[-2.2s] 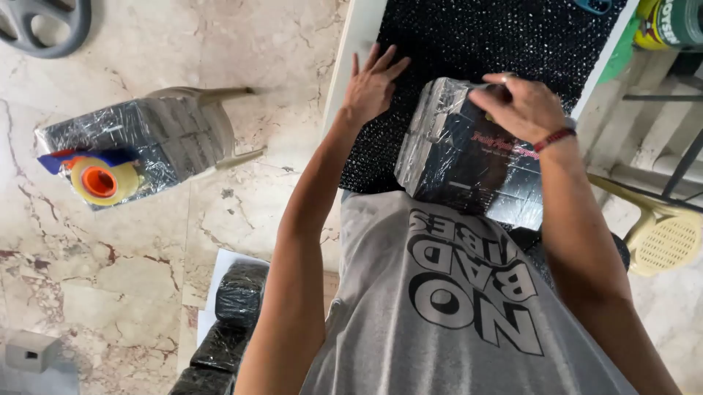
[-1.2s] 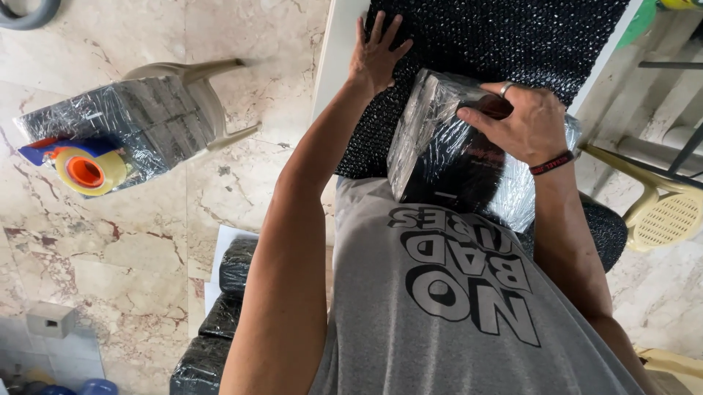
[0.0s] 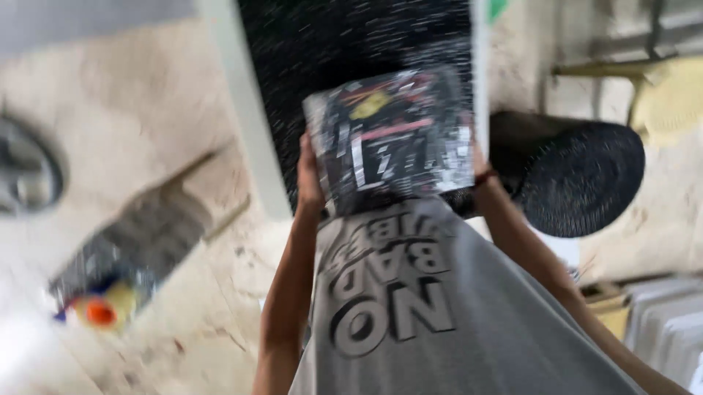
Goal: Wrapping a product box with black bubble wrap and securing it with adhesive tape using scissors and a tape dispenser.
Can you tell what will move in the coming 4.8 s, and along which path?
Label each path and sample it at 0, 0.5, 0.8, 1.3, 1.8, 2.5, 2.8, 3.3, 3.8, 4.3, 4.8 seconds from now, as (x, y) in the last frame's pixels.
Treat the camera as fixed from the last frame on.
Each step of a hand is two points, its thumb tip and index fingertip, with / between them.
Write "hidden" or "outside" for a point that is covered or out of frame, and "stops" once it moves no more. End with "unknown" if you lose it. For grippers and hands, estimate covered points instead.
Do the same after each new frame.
plastic-wrapped black product box bundle: (390, 137) (355, 138) (363, 141) (363, 138) (384, 135) (400, 127) (386, 146) stops
left hand: (303, 133)/(311, 124) (296, 117)/(298, 122) (304, 125)/(293, 132) (278, 146)/(281, 143) (289, 135)/(292, 122) (274, 160)/(275, 140) (308, 130)/(334, 124) (313, 138)/(337, 142) (307, 138)/(329, 139) (303, 138)/(322, 136) (301, 139)/(318, 135)
right hand: (483, 108)/(465, 89) (453, 112)/(443, 95) (469, 115)/(446, 100) (566, 126)/(529, 117) (465, 105)/(448, 99) (468, 100)/(435, 105) (455, 108)/(419, 109) (454, 105)/(421, 112) (457, 103)/(424, 108) (455, 103)/(420, 109) (461, 103)/(430, 109)

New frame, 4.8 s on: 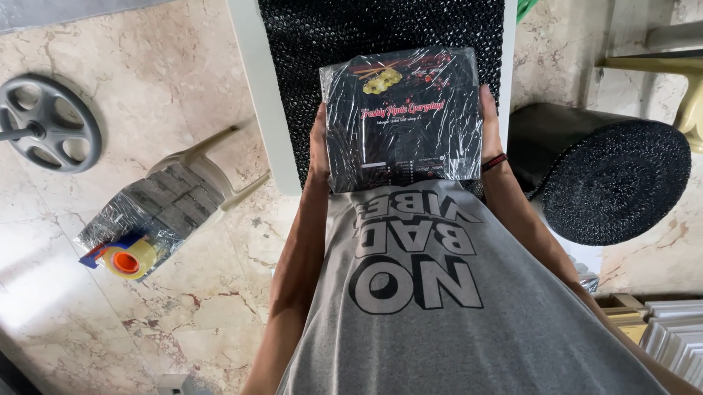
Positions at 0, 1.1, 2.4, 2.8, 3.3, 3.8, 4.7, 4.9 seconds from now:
plastic-wrapped black product box bundle: (402, 118) (423, 121) (423, 121) (423, 121) (406, 120) (389, 125) (414, 108) (385, 132)
black bubble wrap sheet: (379, 33) (379, 33) (379, 33) (379, 33) (379, 33) (379, 33) (379, 33) (331, 122)
left hand: (317, 109)/(336, 107) (343, 65)/(319, 32) (315, 102)/(296, 76) (349, 172)/(336, 140) (255, 141)/(244, 117) (370, 189)/(326, 134) (348, 187)/(317, 154) (370, 194)/(375, 181)
right hand: (486, 80)/(454, 86) (470, 131)/(471, 114) (575, 116)/(567, 104) (528, 139)/(507, 109) (488, 129)/(465, 113) (479, 142)/(448, 118) (482, 129)/(484, 114) (400, 196)/(404, 150)

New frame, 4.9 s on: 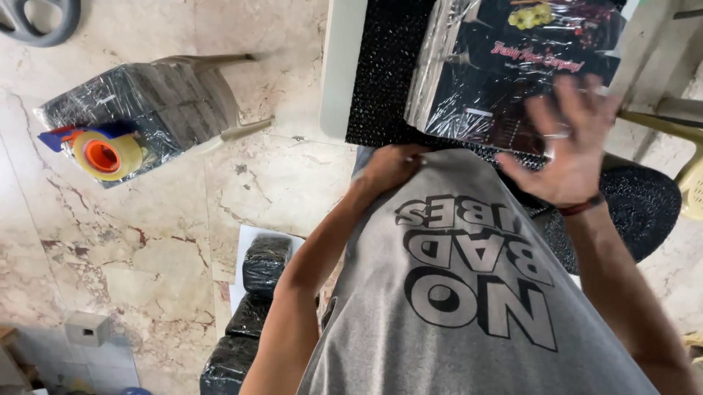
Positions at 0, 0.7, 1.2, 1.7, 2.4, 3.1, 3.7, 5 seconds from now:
plastic-wrapped black product box bundle: (516, 71) (521, 62) (519, 65) (508, 58) (495, 74) (495, 80) (501, 82) (439, 57)
black bubble wrap sheet: (384, 71) (386, 75) (384, 76) outside outside outside outside outside
left hand: (424, 154)/(432, 143) (447, 144)/(435, 147) (442, 138)/(431, 146) (378, 110)/(387, 99) (425, 16)/outside (423, 10)/outside outside (367, 122)/(358, 77)
right hand: (497, 153)/(534, 98) (423, 134)/(446, 113) (420, 131)/(444, 111) outside outside outside outside (546, 167)/(557, 159)

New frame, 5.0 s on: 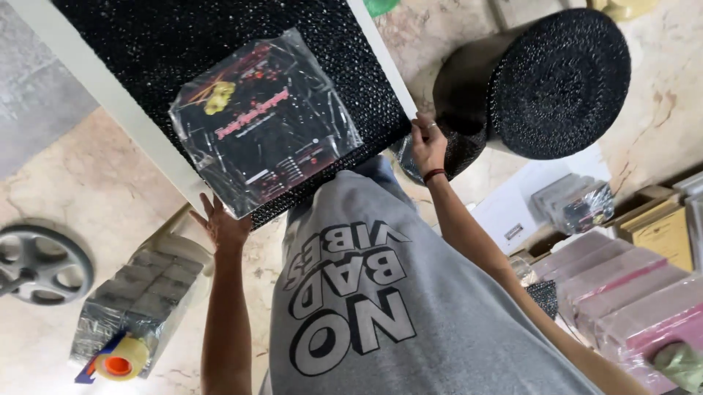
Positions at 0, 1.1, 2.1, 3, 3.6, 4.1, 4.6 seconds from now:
plastic-wrapped black product box bundle: (266, 123) (268, 116) (273, 127) (277, 136) (274, 137) (272, 133) (281, 138)
left hand: (254, 209)/(221, 187) (270, 196)/(282, 182) (160, 135)/(179, 112) (171, 137)/(173, 123) (188, 169)/(196, 159) (183, 167)/(192, 151) (156, 111)/(148, 95)
right hand: (414, 126)/(416, 113) (341, 158)/(340, 111) (335, 62)/(325, 55) (323, 71)/(317, 58) (407, 48)/(392, 52) (343, 80)/(338, 84) (240, 69)/(238, 41)

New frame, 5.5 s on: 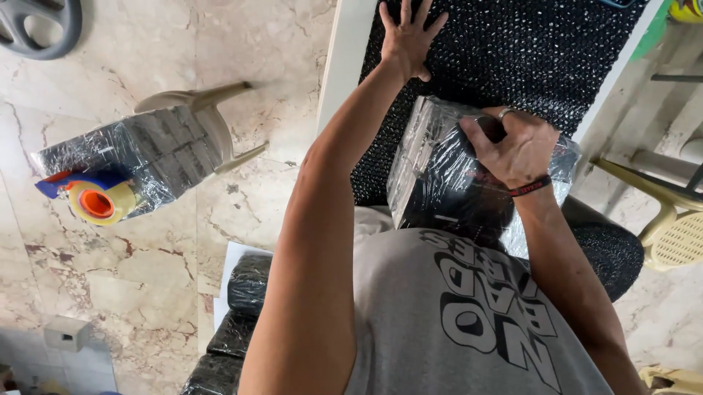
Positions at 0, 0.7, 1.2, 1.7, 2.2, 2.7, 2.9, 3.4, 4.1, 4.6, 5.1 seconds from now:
plastic-wrapped black product box bundle: (478, 176) (476, 177) (489, 178) (500, 173) (478, 196) stops
black bubble wrap sheet: (494, 66) (480, 82) (480, 82) (480, 82) (480, 82) (423, 217) (430, 219) (430, 217) (498, 68) (498, 68) (485, 77)
left hand: (431, 80)/(447, 12) (424, 40)/(427, 11) (307, 163)/(303, 151) (299, 198)/(301, 185) (314, 192)/(318, 183) (338, 198)/(338, 183) (360, 207)/(363, 191) (370, 203)/(369, 184) (379, 158)/(371, 137) (438, 18)/outside outside
right hand: (466, 120)/(481, 115) (465, 120)/(484, 109) (623, 189)/(600, 171) (567, 212)/(565, 215) (543, 262)/(522, 264) (513, 236)/(522, 227) (487, 239)/(507, 226) (507, 249)/(523, 241) (540, 188)/(539, 179) (572, 9)/outside (579, 3)/(587, 5)

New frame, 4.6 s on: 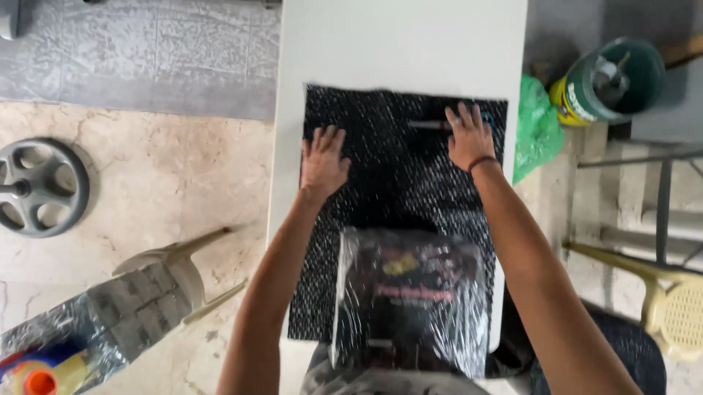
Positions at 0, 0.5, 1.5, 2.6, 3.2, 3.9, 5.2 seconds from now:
black bubble wrap sheet: (401, 192) (402, 197) (440, 302) (386, 223) (388, 353) outside (409, 335)
teal-handled scissors: (450, 123) (463, 136) (498, 352) (493, 357) outside outside (603, 373)
left hand: (348, 163)/(344, 132) (371, 123)/(374, 113) (351, 292)/(365, 290) (307, 326)/(284, 322) (331, 374)/(328, 352) outside (277, 288)/(273, 288)
right hand: (451, 140)/(449, 114) (454, 136)/(461, 136) (484, 311)/(482, 303) (472, 328)/(475, 331) outside outside (560, 309)/(575, 328)

